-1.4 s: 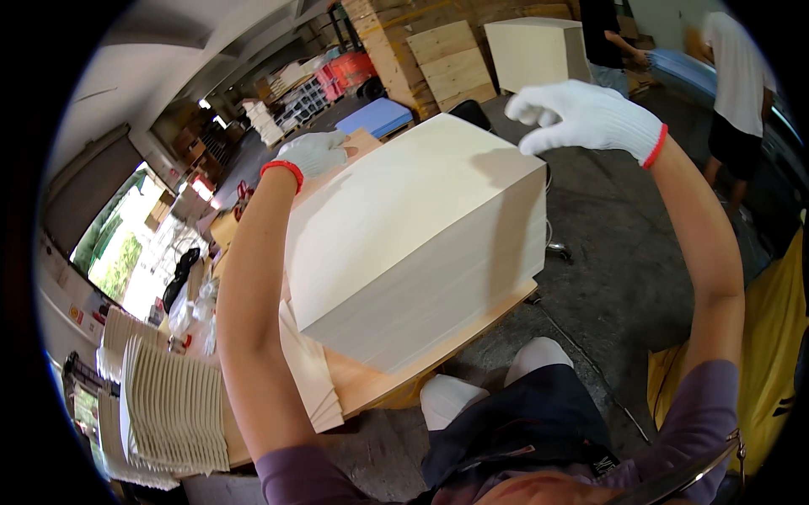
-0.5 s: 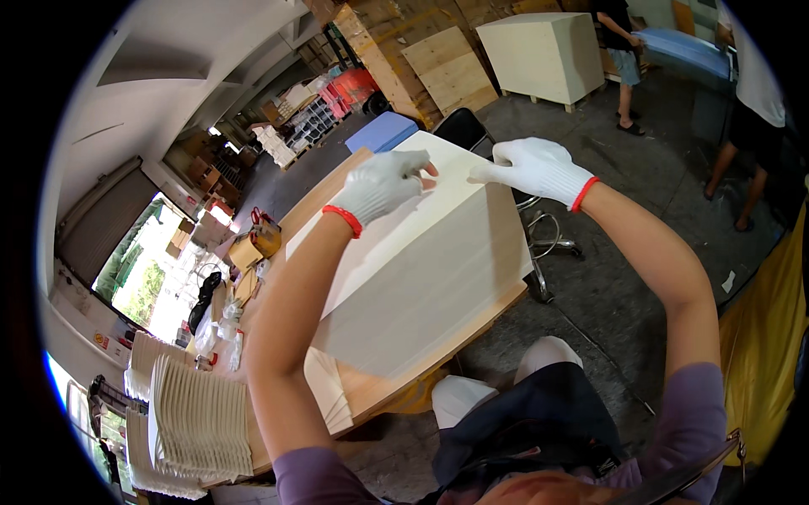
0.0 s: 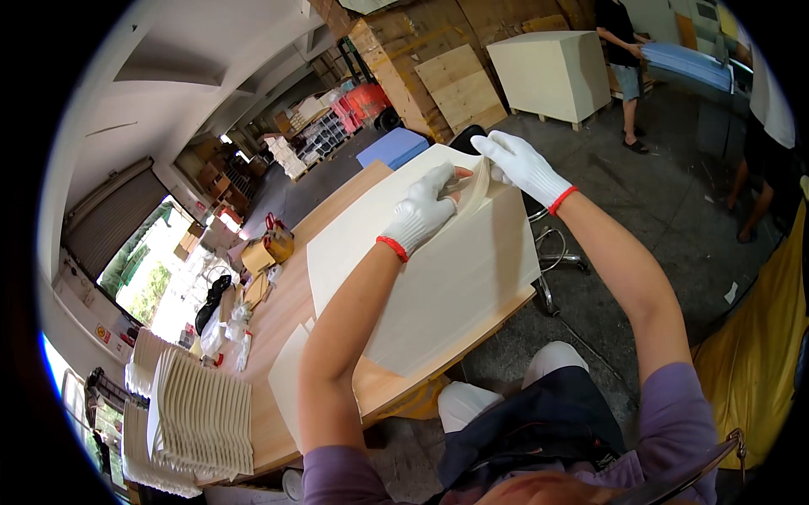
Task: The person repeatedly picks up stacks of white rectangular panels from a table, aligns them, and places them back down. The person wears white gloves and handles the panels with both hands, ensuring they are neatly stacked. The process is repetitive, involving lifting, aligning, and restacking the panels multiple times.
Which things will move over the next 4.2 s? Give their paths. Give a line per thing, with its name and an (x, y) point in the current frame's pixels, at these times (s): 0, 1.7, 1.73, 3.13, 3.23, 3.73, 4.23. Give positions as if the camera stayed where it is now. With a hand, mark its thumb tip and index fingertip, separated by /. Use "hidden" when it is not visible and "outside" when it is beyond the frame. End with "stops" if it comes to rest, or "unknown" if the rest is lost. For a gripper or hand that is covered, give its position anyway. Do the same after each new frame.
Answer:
left hand: (456, 193)/(464, 179) (457, 181)/(459, 171) (459, 183)/(460, 173) (461, 192)/(466, 163) (463, 194)/(467, 169) (466, 188)/(468, 171) (473, 193)/(471, 172)
right hand: (476, 137)/(493, 162) (485, 141)/(493, 158) (486, 141)/(493, 157) (496, 163)/(519, 172) (494, 178)/(518, 182) (481, 155)/(495, 163) (493, 145)/(501, 165)

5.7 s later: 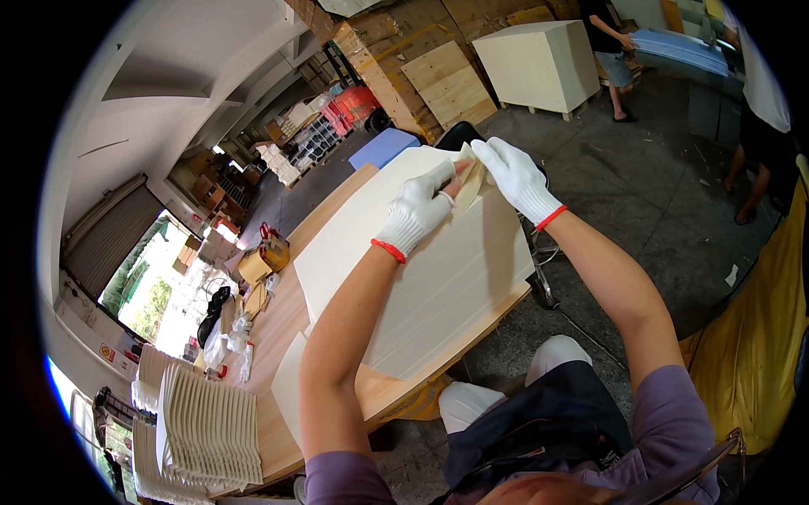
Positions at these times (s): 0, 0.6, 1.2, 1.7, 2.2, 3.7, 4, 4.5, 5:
left hand: (463, 186)/(463, 166) (467, 198)/(468, 172) (457, 192)/(458, 170) (461, 193)/(459, 175) (461, 183)/(457, 162) (464, 187)/(466, 172) (466, 191)/(467, 176) (463, 203)/(469, 169) (449, 190)/(451, 169)
right hand: (479, 144)/(490, 164) (479, 146)/(493, 162) (481, 179)/(502, 172) (479, 145)/(488, 162) (478, 147)/(493, 165) (480, 146)/(493, 166) (481, 148)/(495, 166) (485, 150)/(495, 155) (460, 225)/(462, 190)

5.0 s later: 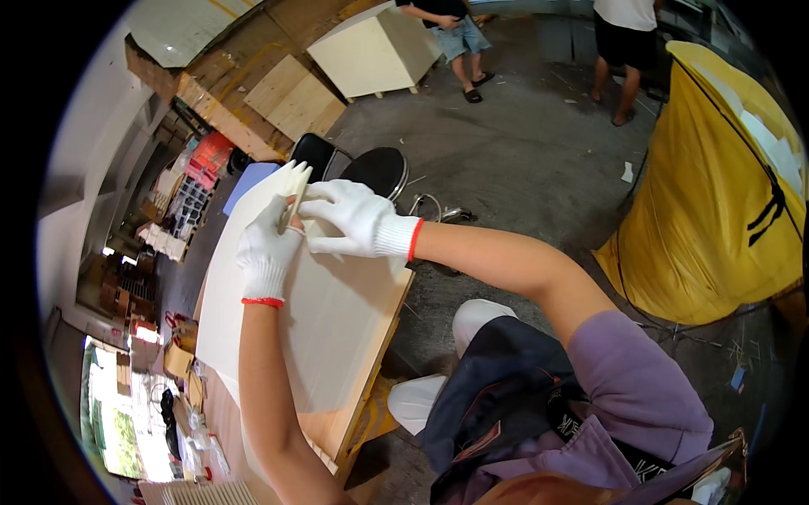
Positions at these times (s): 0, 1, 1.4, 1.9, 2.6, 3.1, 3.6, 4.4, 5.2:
left hand: (294, 216)/(290, 194) (396, 391)/(384, 375) (385, 406)/(383, 403) (434, 403)/(430, 399) (462, 339)/(456, 339) (491, 352)/(487, 353) (472, 373)/(468, 371) (462, 411)/(460, 407) (468, 430)/(471, 421)
right hand: (314, 247)/(304, 211) (440, 294)/(432, 279) (480, 343)/(476, 336) (493, 341)/(498, 331) (488, 333)/(487, 324) (526, 368)/(531, 362) (496, 360)/(495, 347) (480, 372)/(477, 366) (462, 370)/(465, 363)

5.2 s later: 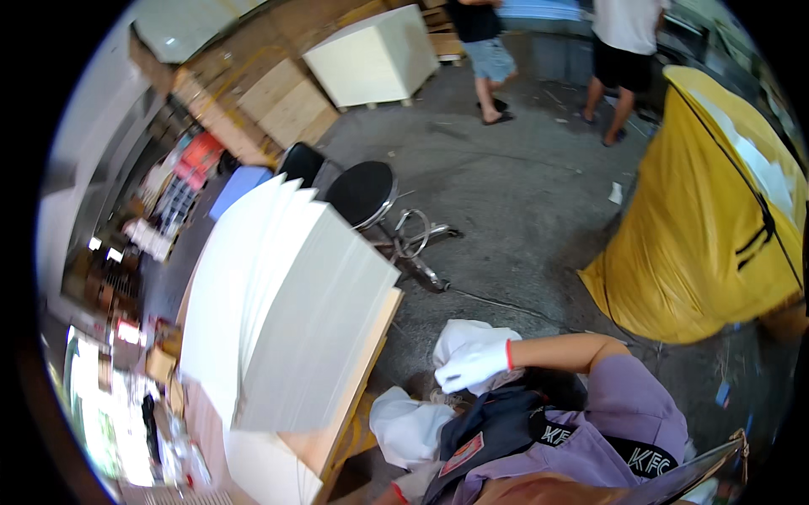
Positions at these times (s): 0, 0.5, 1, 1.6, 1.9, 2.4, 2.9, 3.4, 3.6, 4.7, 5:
bunch of white paper sheets: (234, 284) (234, 284) (225, 279) (222, 282) (221, 285) (220, 284) (218, 287) (219, 285) (220, 285) (219, 298) (216, 311)
left hand: (453, 447)/(456, 438) (269, 251)/(272, 240) (284, 232)/(285, 224) (296, 233)/(292, 216) (302, 239)/(289, 215) (305, 235)/(298, 217) (291, 227)/(295, 210) (307, 237)/(299, 216) (301, 235)/(301, 213) (293, 231)/(275, 180) (249, 307)/(232, 259)
right hand: (448, 388)/(451, 381) (353, 170)/(363, 181) (305, 202)/(327, 188) (297, 177)/(310, 187) (303, 177)/(318, 190) (304, 181)/(322, 191) (304, 181)/(325, 191) (305, 181)/(325, 190) (305, 180)/(327, 190) (288, 172)/(290, 182) (266, 230)/(260, 224)

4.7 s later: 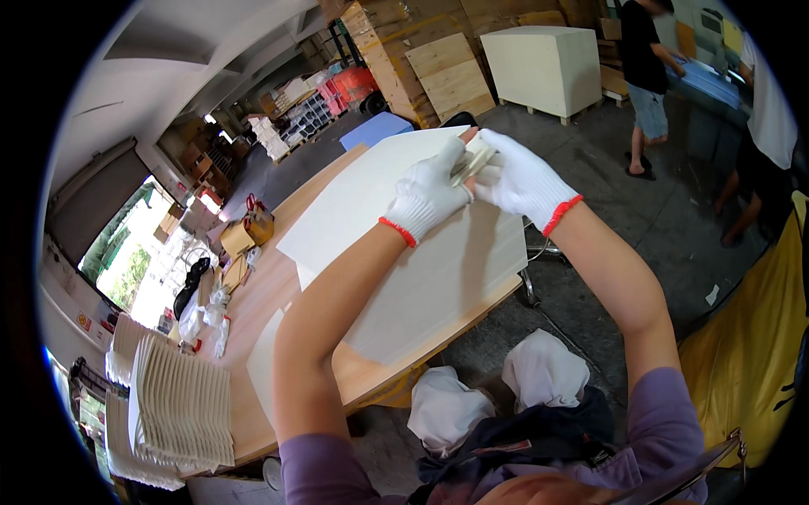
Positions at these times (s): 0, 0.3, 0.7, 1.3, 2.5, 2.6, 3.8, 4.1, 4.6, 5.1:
bunch of white paper sheets: (373, 199) (380, 202) (386, 197) (379, 308) (292, 366) (293, 367) (274, 356) stops
left hand: (467, 180)/(471, 130) (419, 215)/(422, 169) (383, 314)/(402, 294) (354, 378)/(361, 364) (296, 397)/(297, 392) (296, 398)/(297, 394) (283, 399)/(278, 393) (427, 422)/(444, 377) (507, 503)/outside (524, 471)/(566, 455)
right hand: (485, 130)/(474, 140) (442, 167)/(433, 160) (464, 159)/(452, 157) (527, 201)/(506, 192) (324, 368)/(329, 370) (324, 368)/(328, 372) (482, 380)/(470, 387) (491, 380)/(481, 385) (517, 383)/(507, 385) (530, 360)/(517, 361)

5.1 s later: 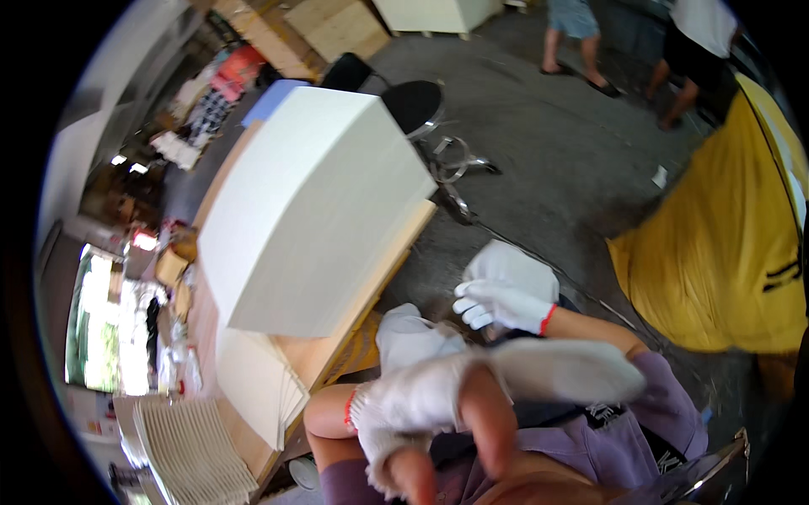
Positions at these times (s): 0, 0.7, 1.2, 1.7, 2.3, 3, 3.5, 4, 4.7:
bunch of white paper sheets: (268, 183) (268, 183) (257, 183) (259, 180) (259, 181) (260, 181) (259, 181) (259, 180) (252, 178)
left hand: (430, 470)/(466, 459) (316, 141)/(318, 133) (320, 137)/(325, 115) (336, 137)/(323, 113) (334, 136)/(324, 105) (338, 136)/(326, 119) (336, 136)/(329, 119) (332, 135)/(328, 105) (327, 120)/(321, 100)
right hand: (469, 286)/(457, 291) (349, 110)/(389, 106) (327, 73)/(357, 93) (346, 69)/(358, 87) (344, 72)/(358, 88) (346, 73)/(360, 89) (346, 73)/(362, 89) (345, 74)/(362, 90) (344, 77)/(358, 95)

